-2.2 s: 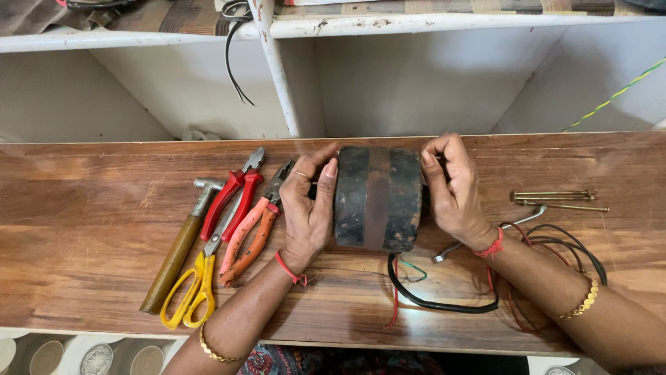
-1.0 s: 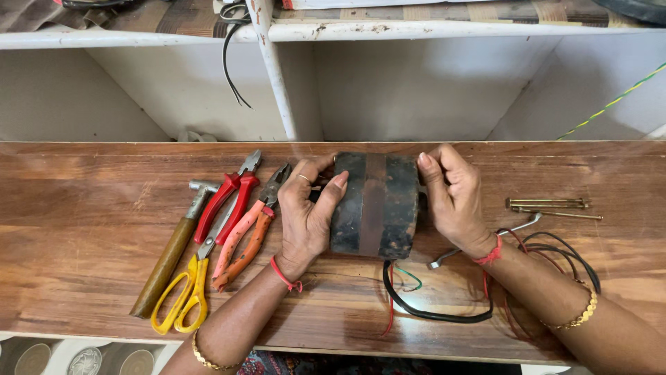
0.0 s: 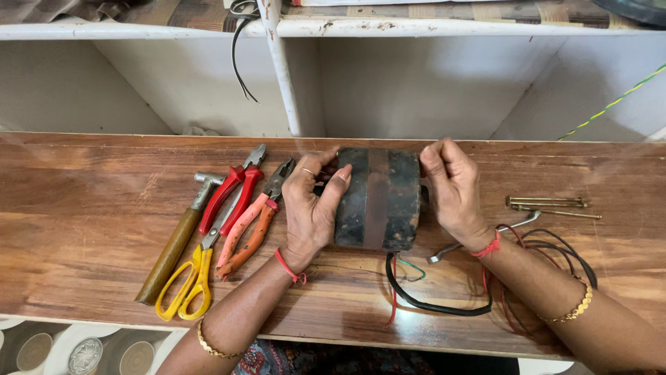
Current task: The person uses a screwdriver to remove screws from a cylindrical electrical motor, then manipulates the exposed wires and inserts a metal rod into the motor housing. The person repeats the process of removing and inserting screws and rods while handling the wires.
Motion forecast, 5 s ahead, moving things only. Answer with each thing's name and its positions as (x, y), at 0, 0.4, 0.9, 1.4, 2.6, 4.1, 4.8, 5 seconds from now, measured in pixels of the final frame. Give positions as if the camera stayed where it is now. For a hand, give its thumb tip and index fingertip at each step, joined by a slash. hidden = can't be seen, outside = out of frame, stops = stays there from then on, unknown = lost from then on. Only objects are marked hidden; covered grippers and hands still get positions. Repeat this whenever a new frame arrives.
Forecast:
right hand: (425, 150)/(424, 165) (430, 156)/(428, 152) (435, 150)/(430, 153) (432, 153)/(426, 155) (424, 160)/(427, 158) (436, 174)/(429, 156) (435, 171)/(428, 157) (439, 172)/(434, 161)

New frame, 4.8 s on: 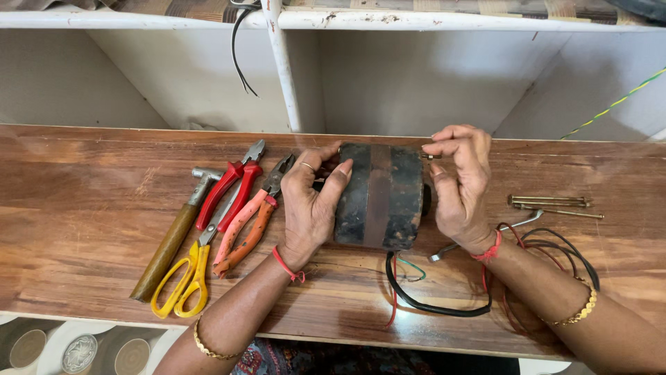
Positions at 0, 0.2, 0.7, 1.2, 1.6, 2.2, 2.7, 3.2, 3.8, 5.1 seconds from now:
right hand: (439, 169)/(432, 154) (443, 170)/(438, 158) (449, 170)/(439, 156) (453, 161)/(433, 153) (436, 145)/(436, 170) (432, 151)/(432, 168) (427, 161)/(430, 161) (429, 158)/(431, 163) (428, 169)/(432, 161) (437, 170)/(434, 152)

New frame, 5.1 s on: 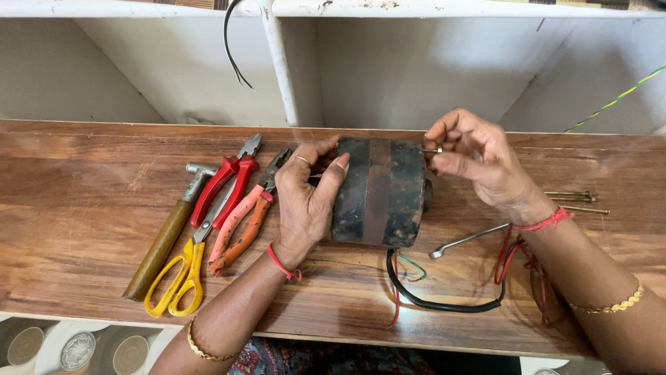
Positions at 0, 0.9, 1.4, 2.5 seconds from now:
right hand: (442, 162)/(438, 144) (436, 167)/(445, 156) (438, 162)/(442, 154) (437, 160)/(443, 150)

